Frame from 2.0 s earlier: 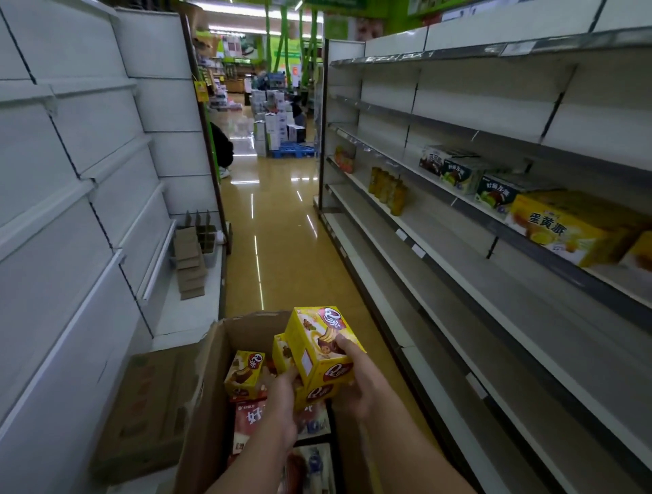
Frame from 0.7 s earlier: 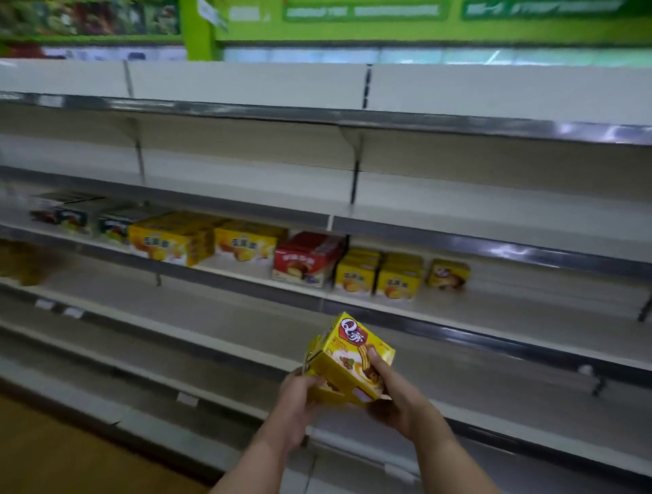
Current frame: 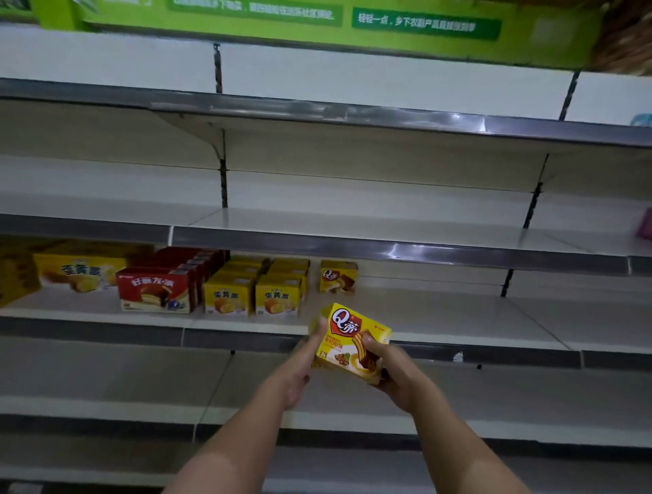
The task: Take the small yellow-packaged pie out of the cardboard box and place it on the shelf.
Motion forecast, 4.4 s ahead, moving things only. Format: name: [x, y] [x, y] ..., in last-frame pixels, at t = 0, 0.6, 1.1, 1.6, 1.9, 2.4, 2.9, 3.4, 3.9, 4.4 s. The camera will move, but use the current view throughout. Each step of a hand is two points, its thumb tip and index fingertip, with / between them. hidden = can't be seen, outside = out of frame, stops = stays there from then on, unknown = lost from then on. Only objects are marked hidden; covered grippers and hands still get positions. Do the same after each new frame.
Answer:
pair of small yellow Q pie boxes: [350, 342] [343, 301] [343, 301] [342, 295] [340, 293] [341, 290] [346, 291] [346, 291] hidden hidden
left hand: [326, 312]/[333, 335] [339, 320]/[335, 308] [340, 324]/[331, 301] [337, 313]/[329, 294] [323, 306]/[316, 289] [323, 299]/[317, 286] [286, 331]/[275, 332] outside unknown
right hand: [359, 337]/[351, 343] [351, 306]/[351, 298] [352, 318]/[350, 303] [354, 306]/[351, 299] [351, 305]/[350, 300] [352, 308]/[352, 305] [334, 316]/[333, 315] [246, 421]/[247, 428] outside unknown

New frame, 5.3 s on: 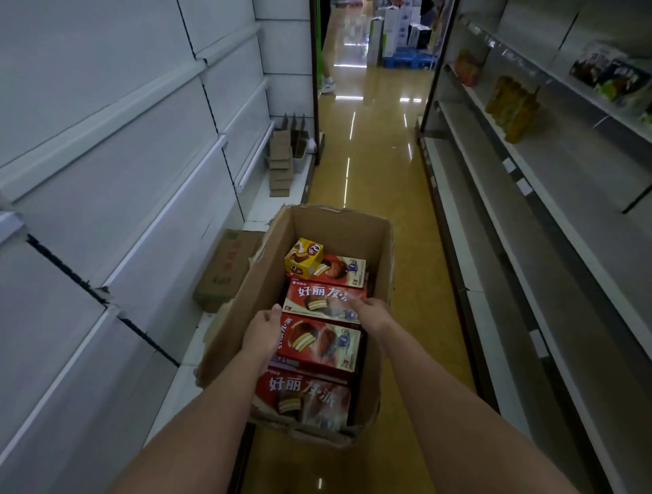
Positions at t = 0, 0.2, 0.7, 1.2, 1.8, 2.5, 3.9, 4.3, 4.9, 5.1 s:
small yellow Q pie box: [304, 258] [304, 258] [304, 258] [305, 255] [310, 256] [326, 265] [609, 430] outside hidden hidden
left hand: [274, 302]/[275, 315] [281, 289]/[283, 305] [289, 257]/[284, 267] [300, 254]/[287, 255] [304, 260]/[295, 264] [322, 256]/[305, 256] [585, 340]/[583, 385] outside unknown
right hand: [350, 294]/[357, 304] [344, 281]/[346, 292] [324, 255]/[324, 266] [316, 257]/[320, 266] [310, 261]/[315, 265] [331, 273]/[343, 266] [617, 450]/[651, 442] outside unknown

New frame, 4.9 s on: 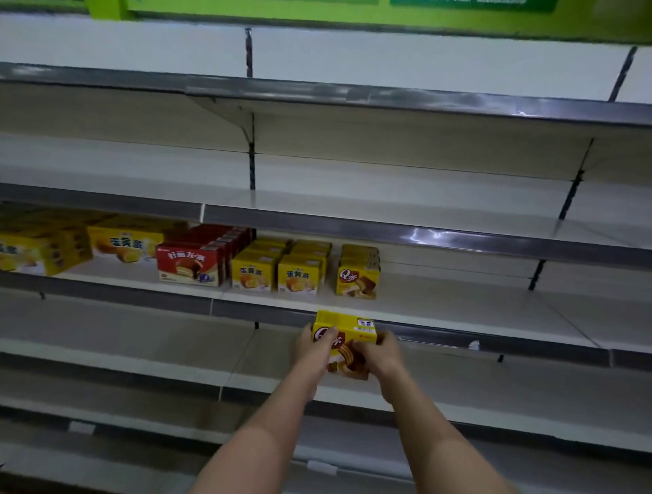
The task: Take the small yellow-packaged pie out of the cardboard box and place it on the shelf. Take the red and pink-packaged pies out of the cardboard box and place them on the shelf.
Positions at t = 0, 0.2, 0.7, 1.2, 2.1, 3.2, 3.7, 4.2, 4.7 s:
small yellow Q pie box: [344, 344] [357, 322] [361, 292] [360, 291] [359, 291] [350, 292] stops
left hand: [334, 327]/[334, 328] [336, 295]/[347, 306] [349, 265]/[346, 272] [350, 265]/[344, 276] [342, 269]/[340, 278] outside unknown
right hand: [357, 346]/[364, 340] [364, 326]/[366, 316] [364, 288]/[365, 283] [362, 290]/[362, 288] [365, 295]/[367, 289] outside/[153, 464] outside outside outside

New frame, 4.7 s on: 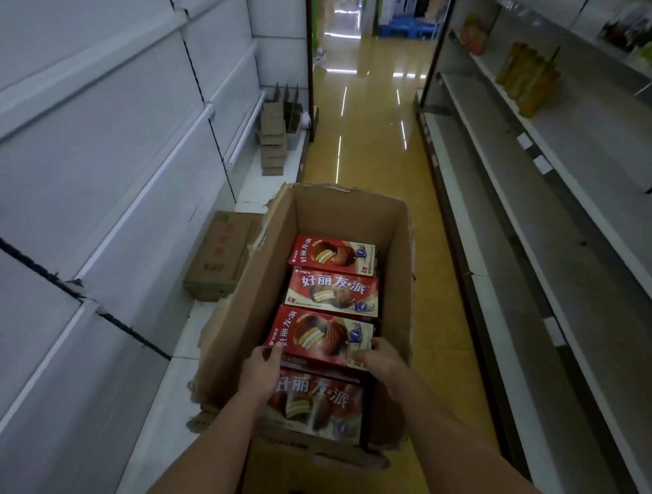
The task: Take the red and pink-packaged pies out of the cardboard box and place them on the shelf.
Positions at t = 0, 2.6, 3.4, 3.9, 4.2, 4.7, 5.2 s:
red Orion choco pie box: [320, 341] [407, 294] outside hidden hidden hidden hidden
left hand: [278, 339]/[270, 347] [345, 266]/[337, 285] outside unknown
right hand: [348, 355]/[359, 345] [442, 300]/[423, 307] outside unknown

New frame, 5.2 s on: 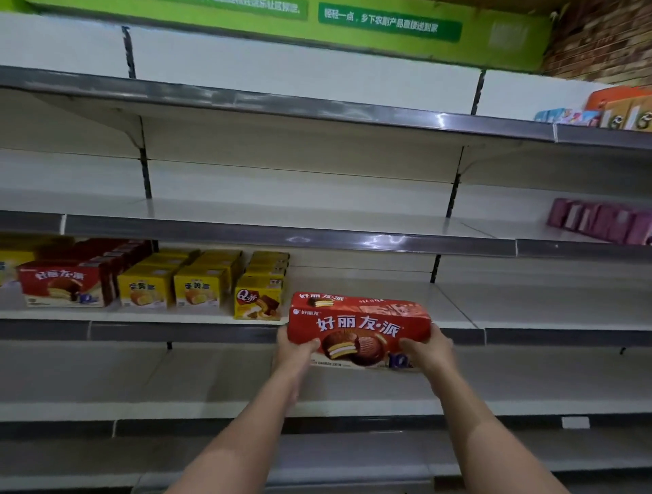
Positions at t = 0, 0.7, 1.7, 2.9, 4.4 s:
red Orion choco pie box: [359, 332] [357, 294] [334, 269] [356, 268] hidden
left hand: [319, 337]/[298, 324] [324, 308]/[317, 287] [316, 278]/[301, 263] [286, 326]/[287, 338] unknown
right hand: [394, 343]/[413, 329] [385, 294]/[391, 290] [356, 267]/[356, 264] [345, 317]/[349, 312] unknown

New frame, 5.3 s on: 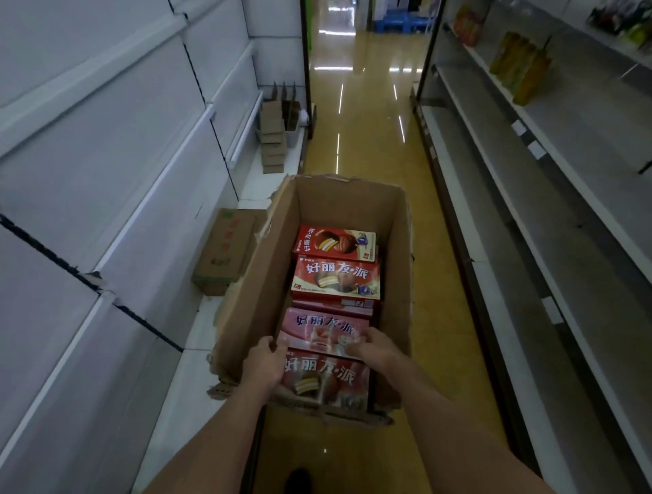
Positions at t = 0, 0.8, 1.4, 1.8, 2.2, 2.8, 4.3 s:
red Orion choco pie box: [324, 381] [319, 382] [316, 379] [315, 372] [314, 355] [325, 324] outside
left hand: [282, 334]/[272, 338] [297, 348]/[286, 360] [296, 354]/[289, 361] [304, 337]/[287, 349] [307, 327]/[285, 325] [303, 278]/[254, 266] outside
right hand: [342, 345]/[354, 332] [341, 360]/[344, 360] [340, 358]/[352, 363] [344, 353]/[368, 359] [340, 347]/[358, 347] [327, 329]/[343, 300] unknown

